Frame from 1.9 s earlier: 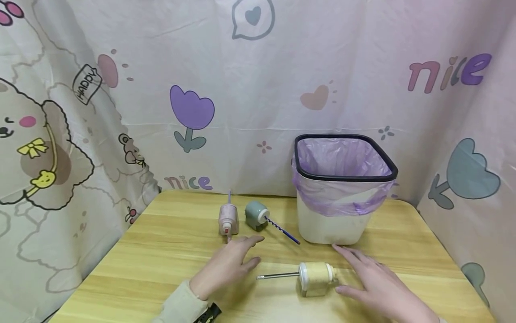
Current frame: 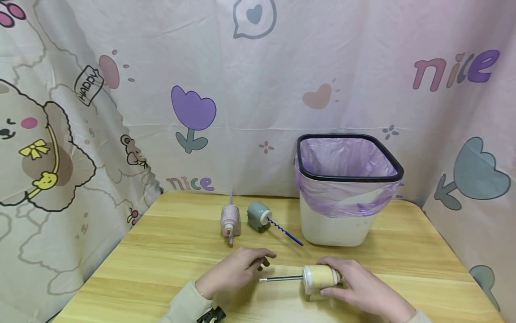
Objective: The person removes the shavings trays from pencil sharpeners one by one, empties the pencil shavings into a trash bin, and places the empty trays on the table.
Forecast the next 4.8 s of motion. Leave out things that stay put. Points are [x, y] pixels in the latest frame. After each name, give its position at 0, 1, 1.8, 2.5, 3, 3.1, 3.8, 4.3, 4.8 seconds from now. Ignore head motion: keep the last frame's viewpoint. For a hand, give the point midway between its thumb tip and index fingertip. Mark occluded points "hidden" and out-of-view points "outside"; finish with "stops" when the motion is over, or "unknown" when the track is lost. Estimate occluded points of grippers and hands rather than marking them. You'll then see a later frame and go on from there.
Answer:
yellow pencil sharpener with black pencil: [320, 280] [323, 270] [322, 266] [319, 266] [317, 267] [316, 267] [314, 269] stops
clear yellowish shavings tray: hidden [308, 284] [305, 281] [301, 278] [298, 279] [297, 279] [295, 280] stops
left hand: [264, 261] [276, 266] [282, 274] [287, 273] [291, 277] [291, 278] stops
right hand: [314, 282] [317, 274] [317, 271] [313, 269] [311, 271] [310, 272] [308, 275] stops

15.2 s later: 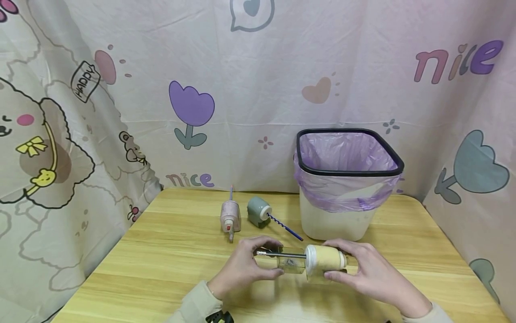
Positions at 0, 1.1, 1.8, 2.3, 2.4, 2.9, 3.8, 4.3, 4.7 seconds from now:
yellow pencil sharpener with black pencil: [324, 260] [325, 266] [327, 273] [327, 275] [327, 275] [327, 276] [327, 280] stops
clear yellowish shavings tray: [291, 261] [276, 244] [273, 238] [272, 237] [272, 237] [271, 236] [271, 236] [265, 230] [258, 214]
left hand: [279, 263] [265, 248] [261, 243] [260, 242] [260, 242] [259, 241] [259, 241] [253, 235] [244, 219]
right hand: [318, 263] [319, 269] [321, 276] [323, 277] [323, 277] [323, 280] [324, 286] [339, 268] [389, 228]

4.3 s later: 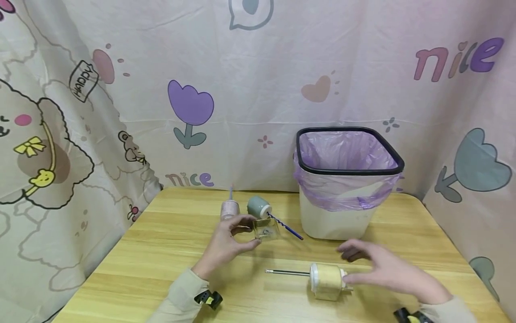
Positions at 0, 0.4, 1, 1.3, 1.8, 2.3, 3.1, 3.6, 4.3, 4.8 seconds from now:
clear yellowish shavings tray: [265, 230] [257, 214] [251, 185] [255, 173] [275, 154] [289, 146] [309, 144] [314, 147] [318, 147] [320, 148]
left hand: [253, 235] [244, 218] [237, 187] [241, 175] [261, 157] [276, 146] [300, 144] [306, 147] [310, 141] [312, 144]
right hand: [339, 268] [389, 226] [404, 173] [398, 160] [395, 157] [392, 159] stops

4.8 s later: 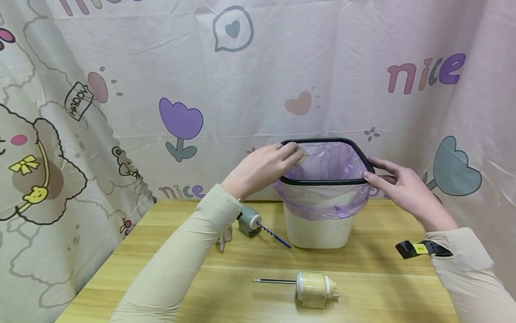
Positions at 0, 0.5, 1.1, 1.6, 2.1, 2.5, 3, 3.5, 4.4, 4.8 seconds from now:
clear yellowish shavings tray: [298, 158] [299, 157] [301, 157] [302, 160] [303, 161] [303, 160] [301, 159] [291, 162] [262, 186] [253, 206]
left hand: [291, 154] [290, 154] [292, 155] [294, 160] [296, 163] [295, 160] [291, 157] [280, 162] [248, 191] [238, 212]
right hand: [366, 167] [366, 167] [366, 167] [366, 167] [366, 167] [366, 167] [366, 167] [368, 169] [376, 188] [372, 206]

